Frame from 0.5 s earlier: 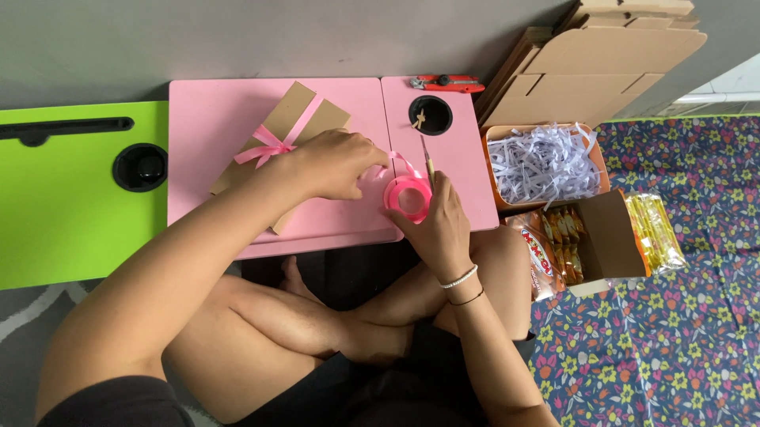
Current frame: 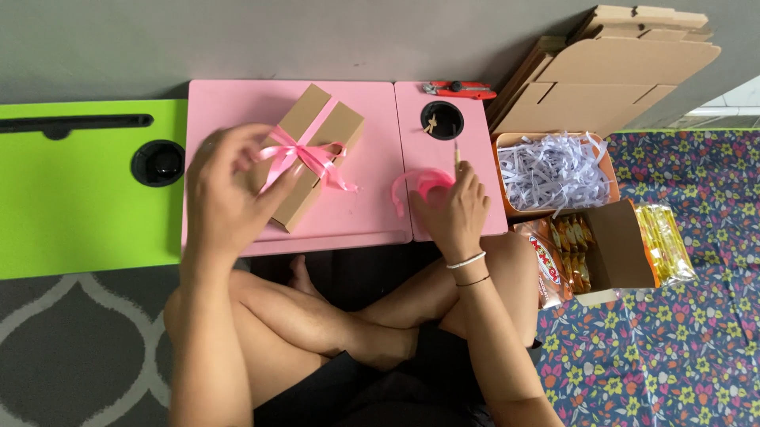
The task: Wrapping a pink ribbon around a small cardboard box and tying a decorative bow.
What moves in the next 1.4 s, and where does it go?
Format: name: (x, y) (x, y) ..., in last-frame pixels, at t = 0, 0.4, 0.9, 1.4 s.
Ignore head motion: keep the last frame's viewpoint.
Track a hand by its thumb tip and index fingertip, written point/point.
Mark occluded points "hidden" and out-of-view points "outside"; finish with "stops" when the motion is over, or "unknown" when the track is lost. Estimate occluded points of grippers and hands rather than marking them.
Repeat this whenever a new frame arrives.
cardboard gift box with pink bow: (304, 157) (294, 158) (325, 169) (362, 196)
small tan-handled snips: (457, 161) (435, 132) (422, 143) (412, 140)
left hand: (308, 177)/(273, 140) (303, 222)/(217, 175) (307, 234)/(247, 166) (317, 247)/(273, 170)
right hand: (406, 196)/(460, 163) (434, 149)/(443, 140) (434, 150)/(431, 134) (442, 193)/(448, 150)

